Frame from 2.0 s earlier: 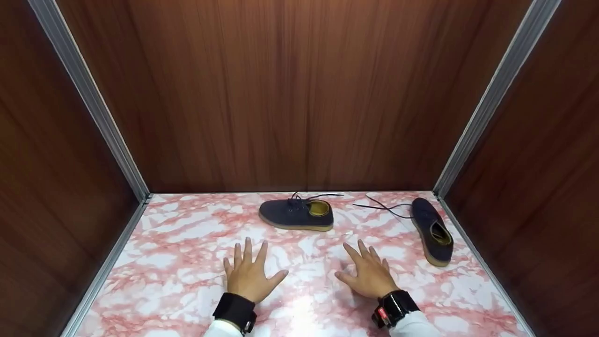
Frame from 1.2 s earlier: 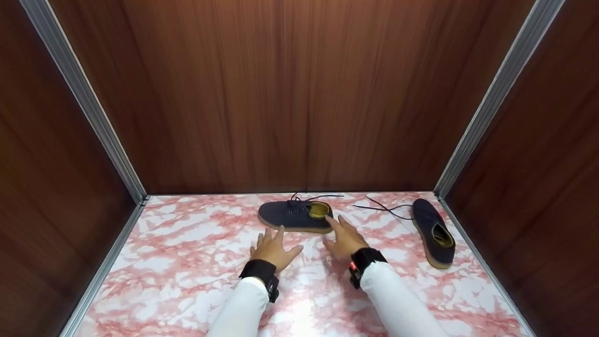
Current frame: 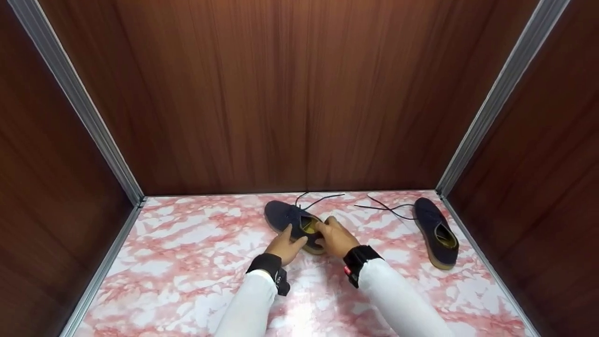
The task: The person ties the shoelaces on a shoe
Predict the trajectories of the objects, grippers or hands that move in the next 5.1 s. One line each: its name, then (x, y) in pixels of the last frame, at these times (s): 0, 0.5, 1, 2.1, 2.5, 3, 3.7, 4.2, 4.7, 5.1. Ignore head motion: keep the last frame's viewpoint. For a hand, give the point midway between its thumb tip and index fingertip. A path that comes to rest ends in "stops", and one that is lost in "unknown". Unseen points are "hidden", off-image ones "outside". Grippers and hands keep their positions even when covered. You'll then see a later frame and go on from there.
navy lace-up shoe: (296, 225) (293, 242) (294, 262) (299, 263) (298, 264) (296, 265) (296, 266) (295, 265) (296, 265) (296, 271)
left hand: (302, 227) (299, 239) (298, 260) (300, 241) (293, 249) (289, 251) (285, 259) (269, 268) (285, 253) (288, 261)
right hand: (322, 235) (314, 260) (309, 286) (307, 291) (308, 290) (309, 290) (314, 253) (313, 248) (315, 250) (318, 256)

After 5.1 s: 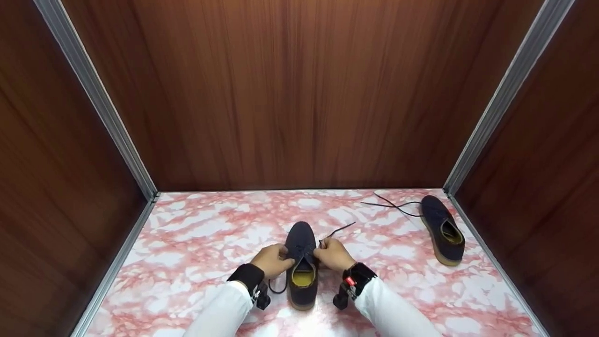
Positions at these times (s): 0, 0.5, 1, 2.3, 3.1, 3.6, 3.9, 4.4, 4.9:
left hand: (295, 254) (288, 258) (263, 239) (307, 232) (311, 239) stops
right hand: (324, 249) (326, 254) (337, 239) (348, 232) (340, 227) (330, 220) (318, 215) (321, 218) (335, 250)

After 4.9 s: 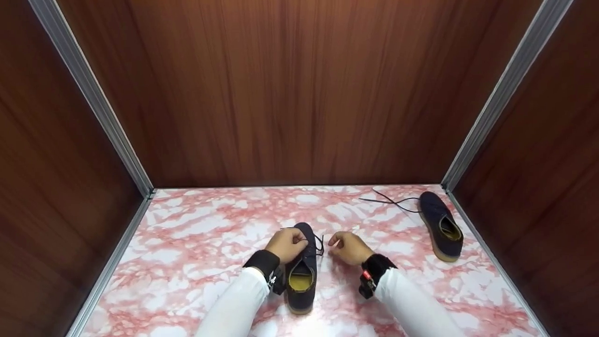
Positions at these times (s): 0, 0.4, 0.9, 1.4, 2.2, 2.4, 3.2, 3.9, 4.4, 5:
left hand: (311, 240) (310, 240) (314, 239) (317, 240) (313, 238) (313, 238) (315, 236) (307, 226) stops
right hand: (334, 247) (325, 251) (322, 234) (319, 227) (328, 231) (327, 242) (323, 254) (335, 253) (335, 246) (328, 229)

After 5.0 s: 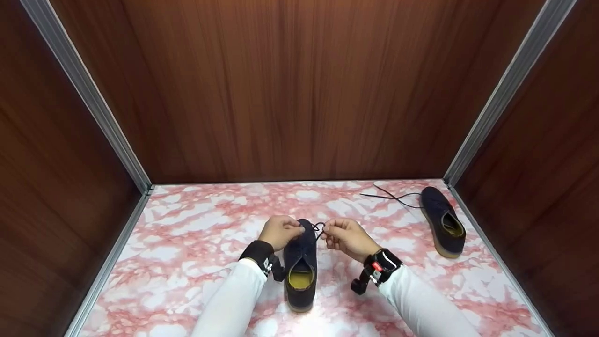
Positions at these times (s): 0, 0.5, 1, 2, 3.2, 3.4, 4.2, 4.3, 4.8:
left hand: (307, 226) (307, 225) (305, 229) (301, 231) (298, 228) (296, 225) (290, 208) (288, 207) (279, 210)
right hand: (329, 226) (322, 228) (314, 247) (325, 240) (334, 230) (345, 218) (334, 222) stops

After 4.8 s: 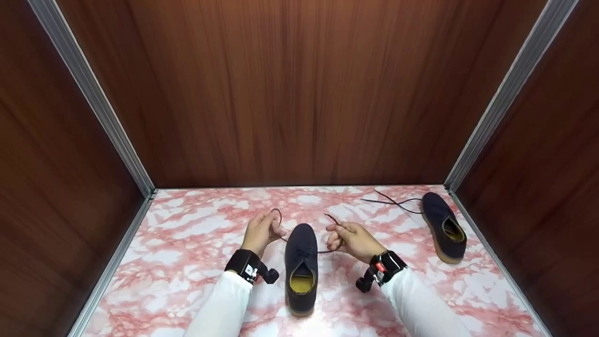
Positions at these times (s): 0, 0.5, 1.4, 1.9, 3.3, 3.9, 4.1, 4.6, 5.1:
left hand: (281, 214) (282, 219) (275, 228) (271, 235) (276, 224) (284, 229) (286, 233) (286, 245) (288, 239)
right hand: (335, 225) (339, 220) (360, 221) (361, 230) (351, 241) (353, 235) stops

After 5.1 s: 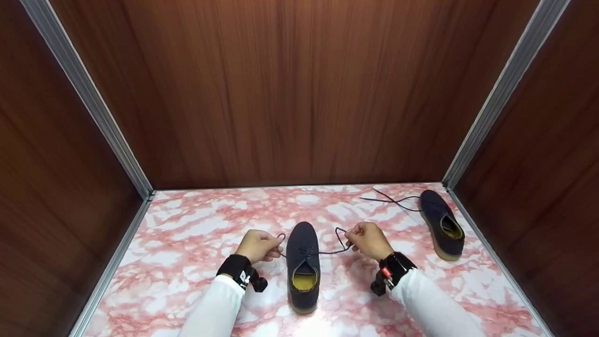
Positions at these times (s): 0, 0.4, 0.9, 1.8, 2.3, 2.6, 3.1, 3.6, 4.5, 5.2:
right hand: (352, 234) (354, 229) (352, 220) (338, 209) (313, 218) (311, 226) (307, 224) (316, 234) (304, 260) (310, 249)

